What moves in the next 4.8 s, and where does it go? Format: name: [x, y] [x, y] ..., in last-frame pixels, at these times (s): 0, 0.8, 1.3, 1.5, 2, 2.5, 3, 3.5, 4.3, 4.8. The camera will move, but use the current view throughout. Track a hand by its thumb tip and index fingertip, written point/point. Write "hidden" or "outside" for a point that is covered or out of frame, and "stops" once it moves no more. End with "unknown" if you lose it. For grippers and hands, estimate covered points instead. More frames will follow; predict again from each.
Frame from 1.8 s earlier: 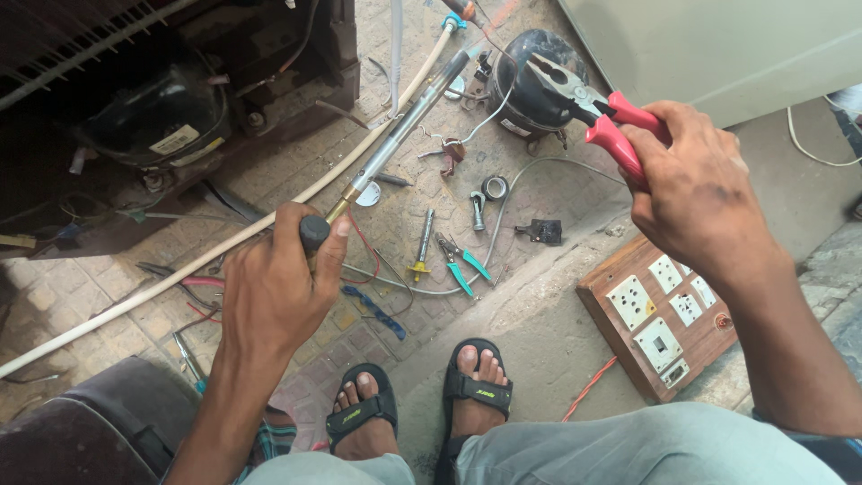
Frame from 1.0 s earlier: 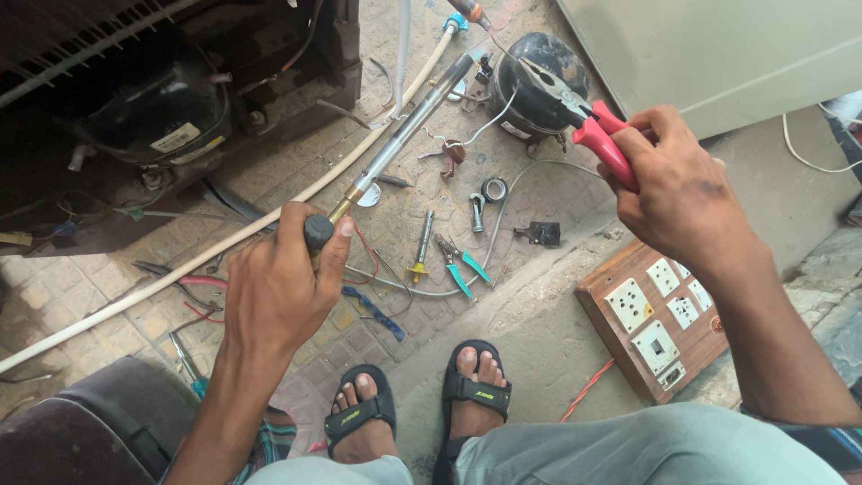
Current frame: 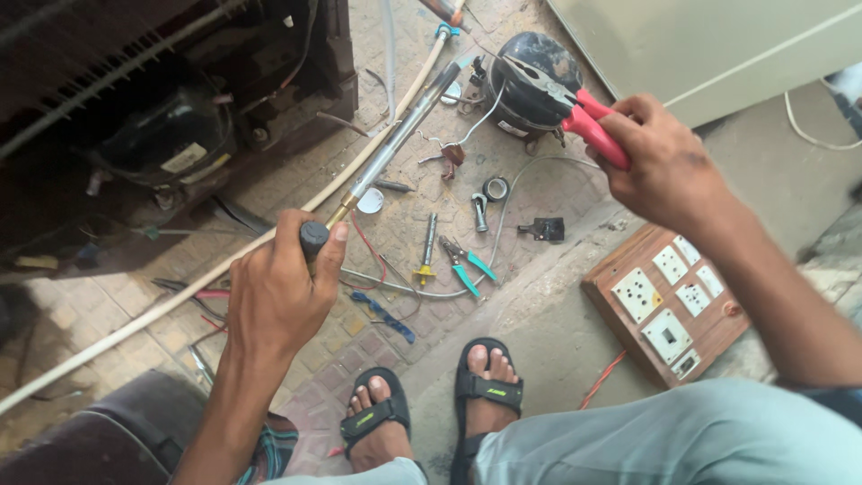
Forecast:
gas torch with blue canister: [338, 214] [308, 201] [294, 196] [299, 194] [308, 184] stops
red-handled pliers: [572, 108] [567, 107] [555, 105] [551, 108] [559, 113] [559, 111] [559, 109] [563, 107] [566, 104] [561, 110]
left hand: [341, 231]/[314, 226] [306, 205]/[280, 201] [292, 206]/[263, 209] [294, 202]/[262, 205] [299, 195]/[264, 199] [300, 195]/[268, 200] [305, 197]/[270, 199] [304, 194]/[269, 196] [301, 192]/[263, 195] [297, 196]/[265, 201]
right hand: [595, 151]/[588, 123] [583, 144]/[586, 125] [581, 152]/[577, 125] [577, 155]/[574, 127] [582, 159]/[575, 124] [592, 162]/[576, 120] [593, 158]/[577, 117] [600, 157]/[583, 115] [609, 157]/[586, 119] [598, 160]/[585, 118]

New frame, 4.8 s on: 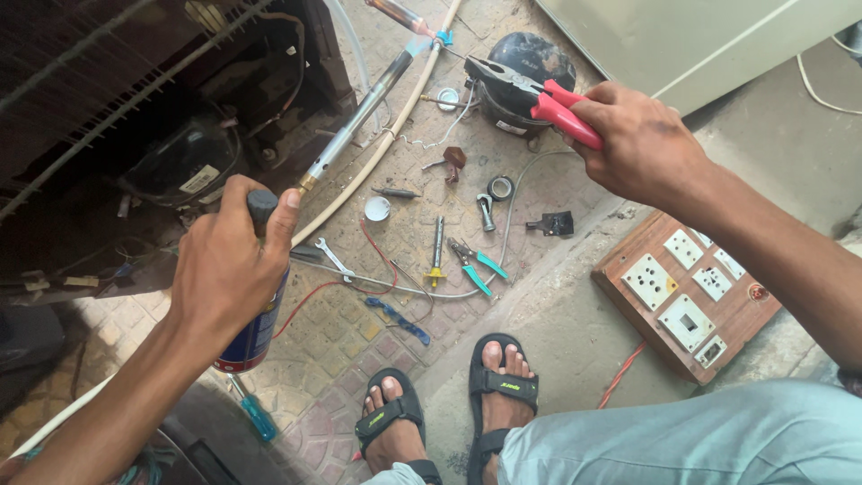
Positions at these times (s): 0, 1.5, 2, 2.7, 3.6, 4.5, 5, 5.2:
red-handled pliers: [541, 97] [557, 61] [550, 53] [540, 60] [540, 60] [532, 59] [530, 61] [527, 65]
right hand: [582, 141]/[566, 103] [603, 113]/[587, 69] [607, 103]/[586, 64] [600, 102]/[581, 65] [595, 96]/[577, 70] [574, 94]/[563, 75] [573, 102]/[560, 73] [571, 107]/[560, 75]

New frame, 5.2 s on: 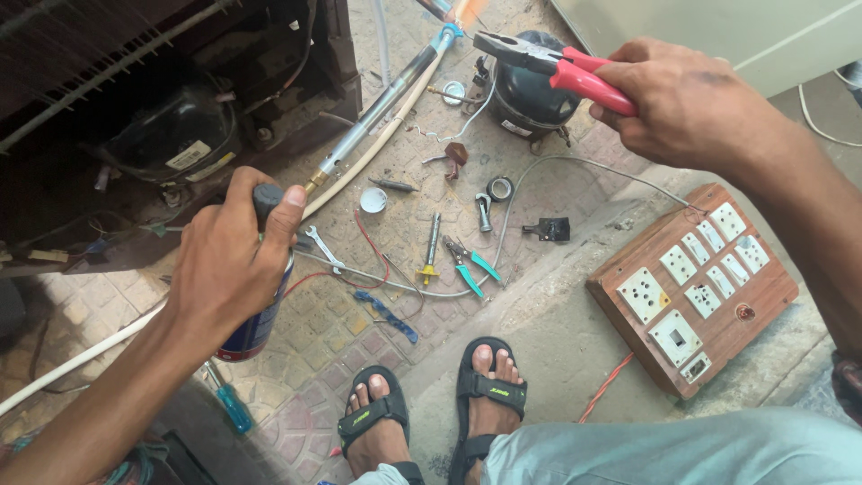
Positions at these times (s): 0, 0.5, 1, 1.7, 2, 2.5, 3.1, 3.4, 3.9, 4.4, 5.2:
gas torch with blue canister: [310, 186] [313, 188] [313, 185] [313, 189] [320, 193] [307, 220] [232, 264] [269, 293] [333, 210] [339, 200] [334, 174]
red-handled pliers: [562, 66] [561, 67] [562, 73] [611, 78] [684, 151] [571, 356] [552, 354] stops
thin brazing rod: [399, 271] [399, 271] [399, 271] [399, 271] [399, 271] [399, 271] [399, 271] [399, 271] [399, 271] [399, 271] outside
left hand: [298, 189]/[277, 203] [301, 193]/[282, 204] [299, 190]/[279, 201] [299, 193]/[282, 205] [302, 199]/[288, 212] [286, 225]/[273, 227] [288, 267]/[292, 232] [322, 251]/[311, 224] [327, 208]/[300, 214] [326, 208]/[313, 212] [336, 189]/[312, 188]
right hand: [601, 114]/[592, 79] [599, 113]/[590, 85] [594, 116]/[590, 94] [628, 135]/[628, 91] [682, 222]/[677, 188] [553, 383]/[571, 373] [584, 416]/[593, 414] [587, 421]/[589, 428] [505, 346]/[511, 344] [413, 269]/[413, 274] outside/[678, 1]

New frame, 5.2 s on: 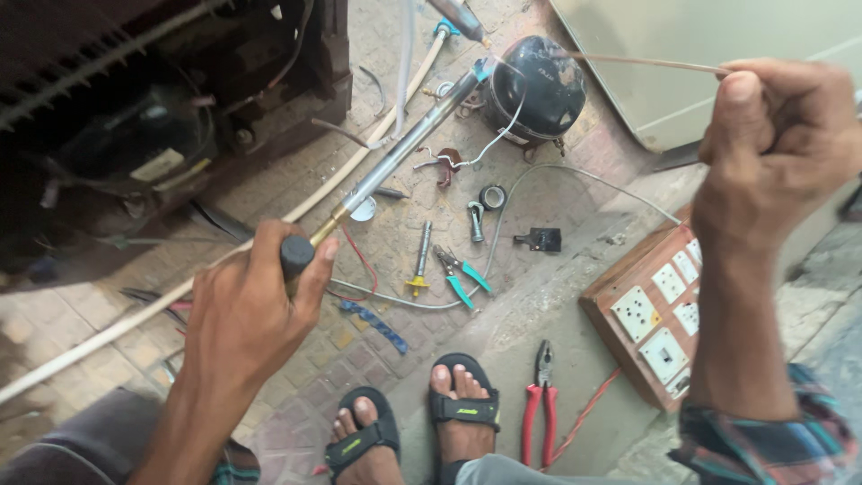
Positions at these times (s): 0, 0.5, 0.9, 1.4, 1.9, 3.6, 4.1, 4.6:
gas torch with blue canister: [325, 230] [321, 226] [326, 224] [325, 225] [325, 225] [353, 218] hidden hidden
thin brazing rod: [646, 62] [583, 83] [554, 79] [541, 77] [542, 78] [582, 17] [563, 46] [554, 114]
left hand: [327, 250]/[297, 245] [325, 246]/[290, 242] [332, 246]/[298, 242] [332, 245]/[297, 238] [334, 246]/[298, 237] [347, 244]/[319, 223] unknown
right hand: [734, 79]/[734, 93] [650, 110]/[656, 105] [622, 96]/[626, 95] [607, 87]/[611, 85] [609, 90]/[608, 84] [655, 50]/[664, 42] [626, 94]/[630, 69] [626, 122]/[633, 103]

